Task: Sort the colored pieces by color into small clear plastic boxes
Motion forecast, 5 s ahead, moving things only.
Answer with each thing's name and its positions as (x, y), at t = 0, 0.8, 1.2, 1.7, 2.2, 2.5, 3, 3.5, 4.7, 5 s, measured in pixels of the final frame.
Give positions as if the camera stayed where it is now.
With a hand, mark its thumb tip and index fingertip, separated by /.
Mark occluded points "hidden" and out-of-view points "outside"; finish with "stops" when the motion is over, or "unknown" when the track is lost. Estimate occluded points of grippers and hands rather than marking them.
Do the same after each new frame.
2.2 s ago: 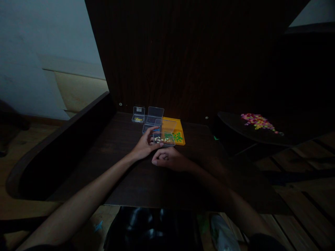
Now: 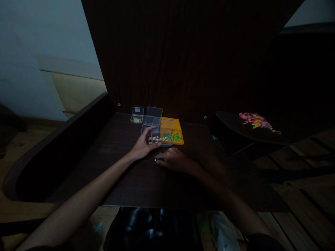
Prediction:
left hand: (162, 145)/(157, 128) (162, 146)/(158, 128) (163, 147)/(159, 129) (165, 151)/(163, 132) (164, 148)/(160, 131) (162, 146)/(158, 128) (163, 146)/(158, 129) (164, 148)/(160, 130) (164, 148)/(161, 131) (163, 145)/(158, 129)
right hand: (158, 162)/(155, 159) (155, 164)/(155, 163) (163, 150)/(162, 148) (166, 142)/(164, 141) (168, 149)/(165, 147) (162, 160)/(158, 158) (161, 163)/(160, 161) (168, 145)/(167, 144) (172, 141)/(167, 139) (169, 152)/(167, 152)

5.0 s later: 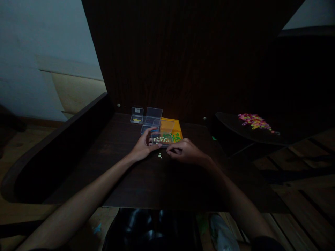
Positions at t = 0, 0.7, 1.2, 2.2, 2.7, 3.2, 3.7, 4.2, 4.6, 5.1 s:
right hand: (169, 153)/(166, 153) (162, 156)/(161, 156) (165, 158)/(164, 157) (166, 158)/(164, 158) (172, 145)/(170, 145) (170, 141)/(169, 141) (172, 142)/(169, 141) (163, 159)/(162, 158) (163, 159)/(162, 159) (171, 146)/(169, 146)

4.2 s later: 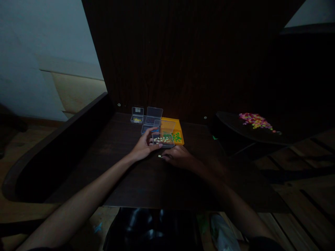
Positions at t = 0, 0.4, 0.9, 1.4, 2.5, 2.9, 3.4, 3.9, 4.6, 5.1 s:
clear plastic box with cream pieces: (163, 140) (163, 140) (164, 140) (165, 142) (162, 139) (163, 139) (166, 146) stops
left hand: (162, 146)/(158, 130) (163, 146)/(158, 130) (163, 147)/(159, 130) (165, 149)/(161, 132) (162, 145)/(157, 129) (162, 147)/(158, 129) (166, 154)/(163, 135) (165, 156)/(165, 137) (164, 153)/(156, 134) (165, 157)/(157, 127)
right hand: (164, 158)/(163, 158) (163, 158)/(163, 158) (172, 146)/(170, 146) (173, 142)/(172, 143) (161, 159)/(160, 155) (160, 159)/(159, 158) (168, 149)/(165, 150) (169, 151)/(166, 151) (173, 159)/(176, 135) (172, 157)/(176, 137)

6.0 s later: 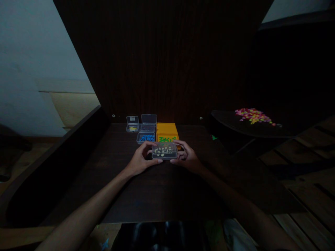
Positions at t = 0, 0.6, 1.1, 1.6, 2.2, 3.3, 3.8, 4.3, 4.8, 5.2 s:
clear plastic box with cream pieces: (164, 151) (164, 152) (166, 150) (165, 151) (165, 152) (164, 153) (162, 158) (162, 161) stops
left hand: (161, 161)/(156, 148) (162, 162)/(156, 151) (161, 154)/(157, 140) (163, 156)/(159, 145) (164, 158)/(159, 146) (163, 164)/(159, 144) (159, 167)/(160, 150) (160, 171)/(162, 153) (146, 143)/(144, 130) (147, 138)/(146, 126)
right hand: (171, 163)/(173, 142) (170, 154)/(171, 145) (171, 154)/(173, 144) (171, 155)/(171, 146) (171, 156)/(171, 147) (169, 157)/(170, 146) (169, 169)/(169, 150) (170, 172)/(169, 155) (169, 173)/(168, 155) (171, 166)/(171, 153)

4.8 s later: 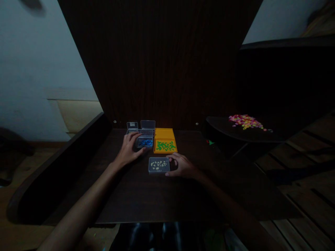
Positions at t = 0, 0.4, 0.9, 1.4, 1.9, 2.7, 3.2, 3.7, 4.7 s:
yellow hinged box with green pieces: (165, 142) (165, 142) (165, 143) (167, 144) (173, 141) (173, 144) (175, 146) (172, 145) (173, 142)
left hand: (145, 147)/(143, 135) (145, 142)/(145, 132) (154, 147)/(155, 147) (157, 148)/(157, 146) (167, 151)/(158, 131) (166, 158)/(161, 133) (168, 161)/(162, 136) (166, 156)/(161, 137) (167, 153)/(161, 133)
right hand: (166, 176)/(165, 159) (168, 170)/(168, 157) (173, 144)/(174, 144) (176, 145)/(174, 147) (182, 142)/(180, 143) (186, 138)/(184, 137) (185, 135)/(183, 135) (184, 138)/(182, 136) (180, 146)/(182, 135)

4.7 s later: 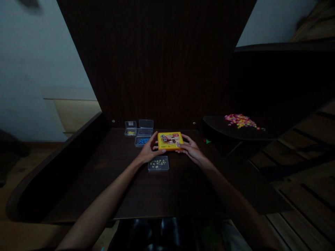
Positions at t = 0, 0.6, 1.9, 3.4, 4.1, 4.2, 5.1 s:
clear plastic box with cream pieces: (159, 164) (161, 164) (158, 164) (186, 133) stops
yellow hinged box with green pieces: (171, 141) (187, 134) stops
clear plastic box with blue pieces: (143, 141) (143, 141) (143, 141) (143, 141) (143, 141) (143, 141) (160, 154)
left hand: (165, 151)/(159, 132) (169, 173)/(170, 158) (156, 177)/(160, 157) (150, 154)/(151, 149) (144, 150)/(144, 145) (144, 150)/(144, 146) (155, 162)/(156, 147)
right hand: (178, 145)/(179, 134) (191, 135)/(193, 130) (167, 159)/(166, 150) (187, 137)/(185, 131) (185, 137)/(183, 127) (182, 138)/(180, 129) (164, 160)/(165, 140)

